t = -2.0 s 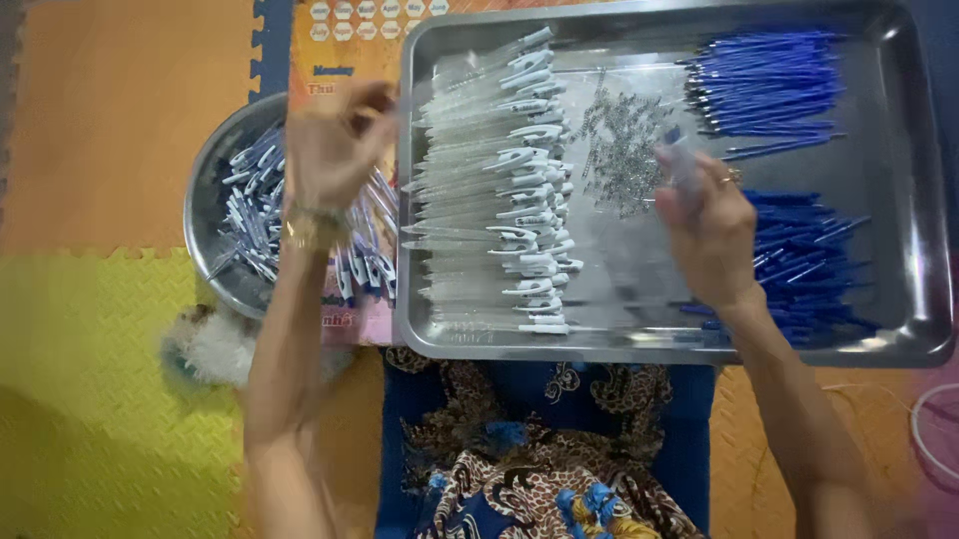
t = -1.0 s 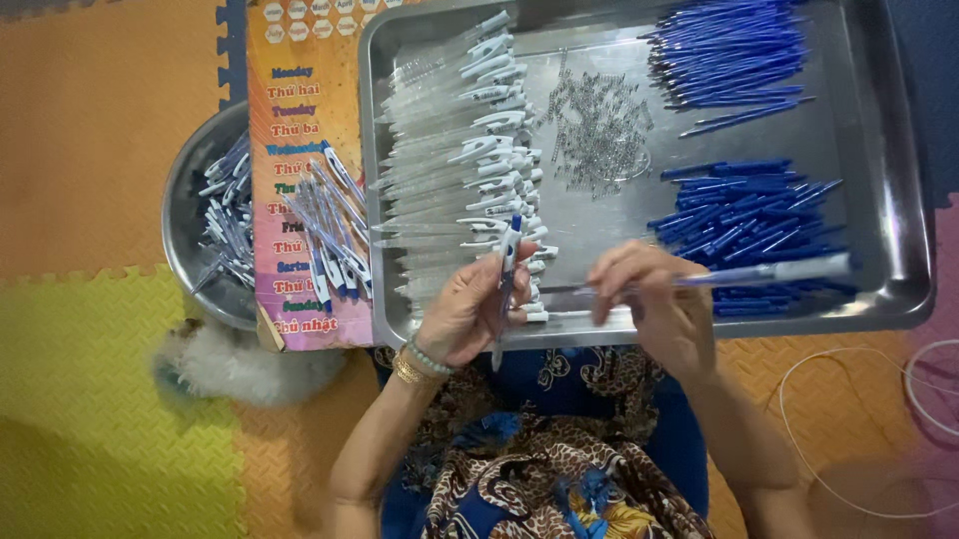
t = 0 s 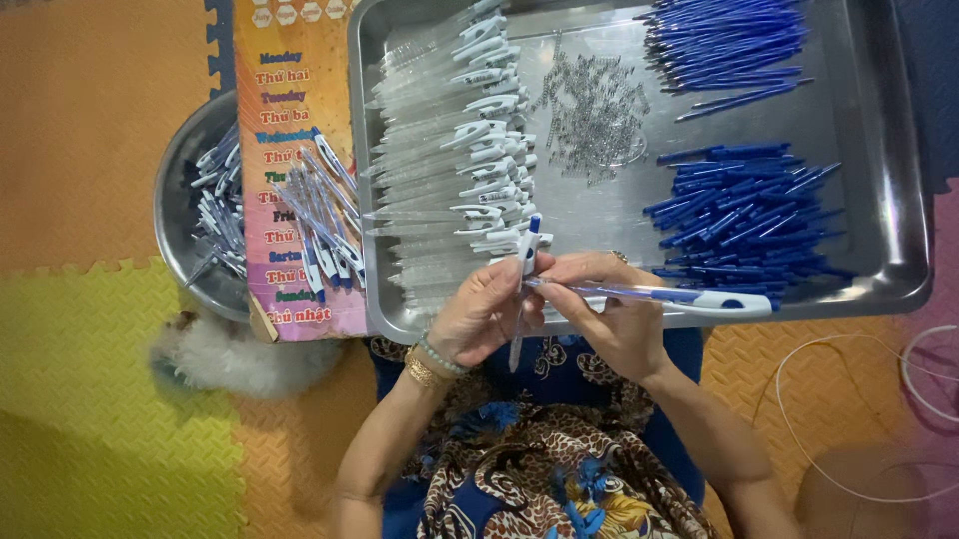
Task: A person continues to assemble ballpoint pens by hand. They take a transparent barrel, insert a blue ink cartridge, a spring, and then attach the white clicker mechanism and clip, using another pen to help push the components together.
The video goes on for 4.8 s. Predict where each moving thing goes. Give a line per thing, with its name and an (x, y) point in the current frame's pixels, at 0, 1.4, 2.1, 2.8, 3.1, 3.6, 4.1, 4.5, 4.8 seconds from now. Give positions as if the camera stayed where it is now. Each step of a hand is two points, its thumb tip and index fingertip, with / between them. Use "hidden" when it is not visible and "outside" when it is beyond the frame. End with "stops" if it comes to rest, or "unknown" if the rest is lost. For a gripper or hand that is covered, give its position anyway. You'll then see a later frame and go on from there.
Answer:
blue and white ballpoint pen: (652, 295) (644, 213) (782, 121) (676, 174) (660, 180) (683, 160) (750, 143) (780, 116) (819, 62)
clear pen barrel with white clip: (523, 292) (548, 289) (550, 302) (577, 232) (552, 209) (501, 164) (504, 160) (544, 144) (552, 124)
thin blue ink cartridge: hidden hidden hidden hidden hidden (601, 191) (640, 176) (693, 161) (735, 102)
left hand: (517, 268)/(545, 262) (552, 277)/(570, 260) (555, 293)/(576, 277) (591, 239)/(599, 225) (582, 213)/(571, 216) (514, 189)/(544, 174) (547, 179)/(554, 155) (581, 156)/(578, 155) (584, 120)/(569, 136)
right hand: (540, 287)/(553, 276) (579, 228)/(565, 236) (716, 151)/(704, 177) (633, 195)/(587, 206) (624, 185)/(591, 200) (634, 187)/(621, 191) (689, 171)/(676, 174) (722, 144)/(710, 154) (774, 83)/(764, 95)

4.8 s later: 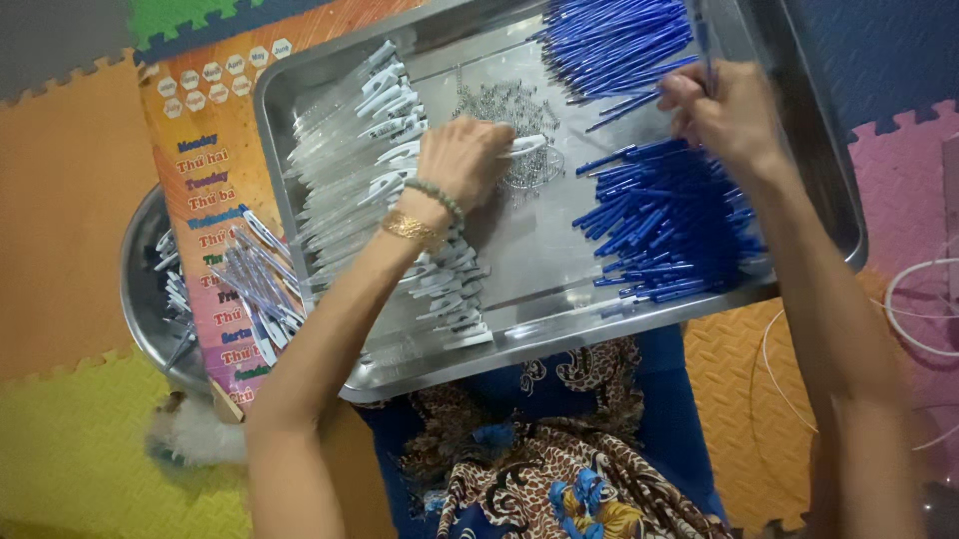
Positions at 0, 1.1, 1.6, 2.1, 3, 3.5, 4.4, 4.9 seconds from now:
blue and white ballpoint pen: (704, 52) hidden hidden hidden (548, 296) (533, 313) (516, 383) (592, 271)
clear pen barrel with white clip: (472, 154) (344, 94) hidden hidden hidden hidden hidden hidden
clear pen barrel with white clip: hidden hidden hidden hidden (401, 317) (441, 318) (454, 313) (501, 348)
blue plastic pen plunger: hidden hidden hidden hidden (402, 247) (444, 254) (450, 243) (522, 295)
left hand: (503, 144)/(491, 163) (365, 70)/(368, 64) (246, 156)/(240, 127) (287, 224)/(267, 204) (389, 295)/(406, 261) (427, 296)/(453, 279) (450, 297)/(462, 276) (499, 336)/(519, 305)
right hand: (667, 80)/(663, 92) (670, 245)/(642, 272) unknown

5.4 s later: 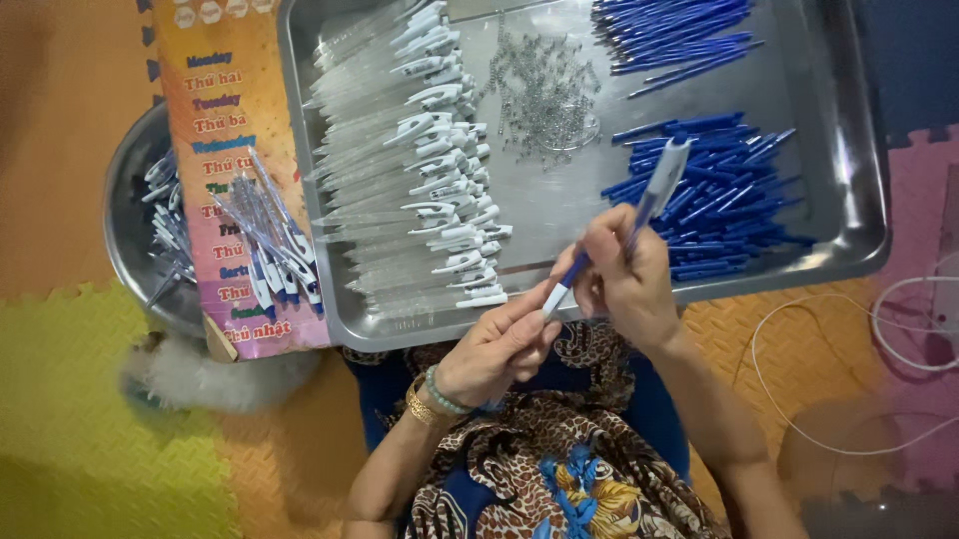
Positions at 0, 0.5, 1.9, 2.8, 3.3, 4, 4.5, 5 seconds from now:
blue and white ballpoint pen: (647, 207) (826, 165) (827, 21) (604, 55) (570, 53) (593, 84) (643, 223) (644, 235)
clear pen barrel with white clip: (532, 329) (549, 346) (526, 277) (496, 146) (361, 37) hidden hidden hidden
blue plastic pen plunger: (575, 269) (720, 214) hidden hidden hidden hidden hidden hidden
thin blue ink cartridge: hidden (607, 268) (701, 63) hidden hidden hidden hidden hidden
left hand: (539, 313)/(563, 271) (566, 314)/(596, 282) (546, 236)/(574, 206) (548, 124)/(560, 108) (393, 19)/outside (293, 48)/(291, 28) (294, 201)/(264, 197) (285, 174)/(268, 190)
right hand: (595, 221)/(584, 246) (773, 171)/(748, 185) (751, 26)/(745, 34) (580, 93)/(569, 82) (565, 87)/(572, 96) (589, 112)/(597, 110) (610, 231)/(595, 226) (605, 244)/(587, 240)

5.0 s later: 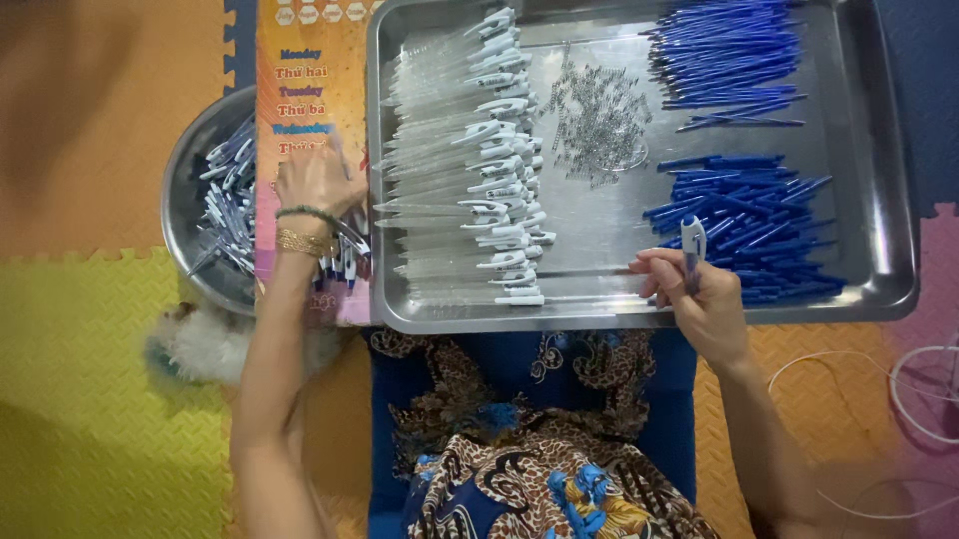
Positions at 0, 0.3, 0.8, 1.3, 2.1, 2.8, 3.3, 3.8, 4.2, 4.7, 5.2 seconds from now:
blue and white ballpoint pen: (692, 258) (690, 262) (609, 242) (693, 242) (670, 332) (668, 340) (660, 354) (668, 338) (658, 350) (662, 224) (769, 193)
clear pen barrel with white clip: hidden (317, 176) (479, 275) (527, 316) (541, 322) (547, 315) (544, 312) (545, 314) (543, 312) (545, 333) (537, 347)
blue plastic pen plunger: hidden hidden (570, 261) (571, 256) (564, 257) (566, 247) (565, 243) (570, 245) (572, 243) (612, 250) (660, 258)
left hand: (354, 167)/(334, 180) (340, 180)/(322, 175) (493, 280)/(478, 268) (528, 319)/(555, 304) (545, 328)/(559, 284) (552, 323)/(557, 278) (551, 321)/(554, 281) (546, 319)/(561, 281) (544, 311)/(564, 281) (549, 322)/(579, 305) (547, 338)/(575, 314)
right hand: (654, 263)/(635, 258) (641, 268)/(623, 268) (553, 270)/(537, 252) (681, 250)/(600, 253) (566, 312)/(590, 313) (571, 305)/(595, 308) (579, 317)/(591, 323) (576, 306)/(591, 313) (567, 312)/(568, 318) (595, 260)/(587, 264) (699, 215)/(680, 249)

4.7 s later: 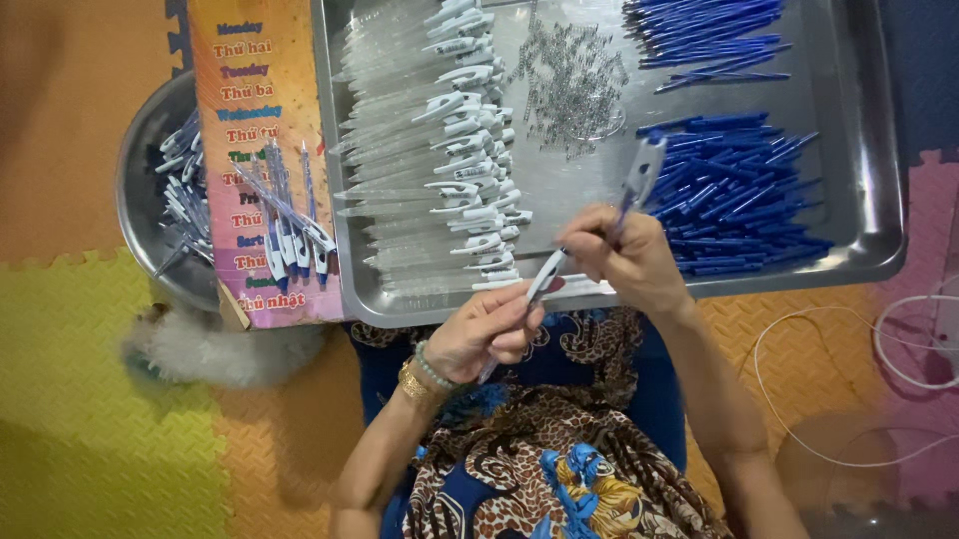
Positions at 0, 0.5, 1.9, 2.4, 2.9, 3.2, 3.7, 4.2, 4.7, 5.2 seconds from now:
blue and white ballpoint pen: (635, 192) (748, 152) (689, 177) (820, 22) (830, 22) (633, 43) (641, 44) (576, 38) (598, 53) (636, 142)
clear pen barrel with white clip: (520, 314) (514, 328) (548, 281) (533, 261) (515, 184) (489, 145) (441, 71) (395, 66) hidden hidden
blue plastic pen plunger: (585, 222) (635, 228) hidden hidden hidden hidden hidden hidden hidden hidden
thin blue ink cartridge: hidden (584, 271) (608, 237) (721, 70) stops
left hand: (525, 302)/(555, 282) (524, 319)/(551, 292) (597, 251)/(610, 269) (575, 225)/(592, 187) (581, 169)/(581, 151) (569, 117)/(573, 122) (528, 69)/(526, 64) (443, 75)/(448, 55) (285, 181)/(303, 165) (294, 230)/(303, 203)
right hand: (567, 235)/(559, 240) (674, 180)/(656, 217) (658, 217)/(639, 206) (759, 50)/(746, 65) (808, 12)/(790, 12) (604, 79)/(569, 93) (599, 96)/(587, 91) (573, 80)/(571, 77) (592, 88)/(598, 103) (602, 169)/(583, 180)

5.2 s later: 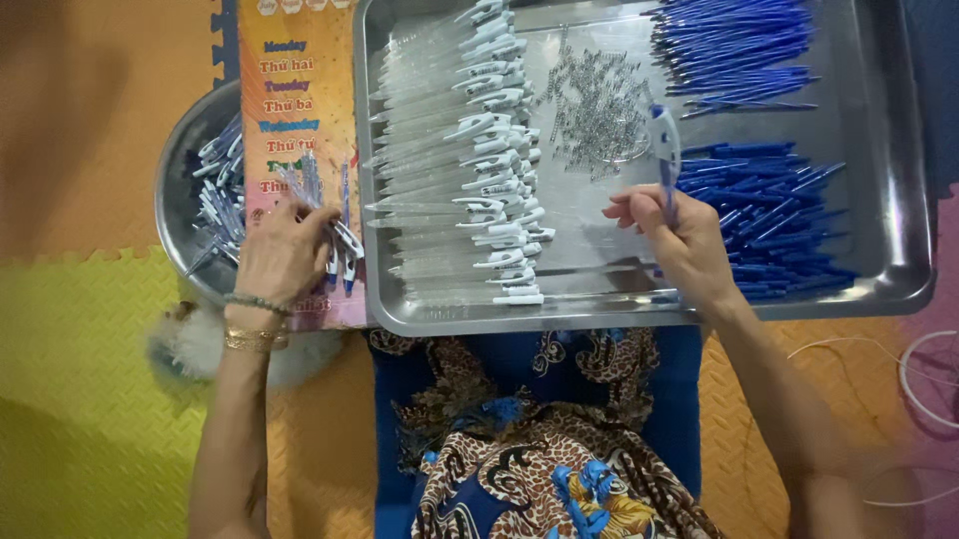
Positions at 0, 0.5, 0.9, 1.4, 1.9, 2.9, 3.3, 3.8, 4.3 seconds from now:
blue and white ballpoint pen: (667, 172) (752, 207) (740, 224) (666, 299) (655, 307) (621, 392) (672, 336) (680, 333) (662, 326)
blue and white ballpoint pen: (318, 213) (299, 225) (298, 218) (464, 304) (524, 314) (535, 316) stops
left hand: (326, 241)/(336, 215) (336, 230)/(338, 211) (327, 219)/(321, 208) (469, 302)/(473, 255) (517, 288)/(547, 270) (537, 303)/(552, 275) (536, 295)/(567, 284) (541, 285)/(564, 312) (534, 292)/(565, 283)
right hand: (632, 197)/(612, 207) (710, 216)/(654, 248) (701, 230)/(656, 258) (572, 311)/(575, 300) (563, 294)/(575, 287) (555, 321)/(553, 315) (570, 305)/(582, 318) (591, 301)/(602, 320) (572, 297)/(584, 310)

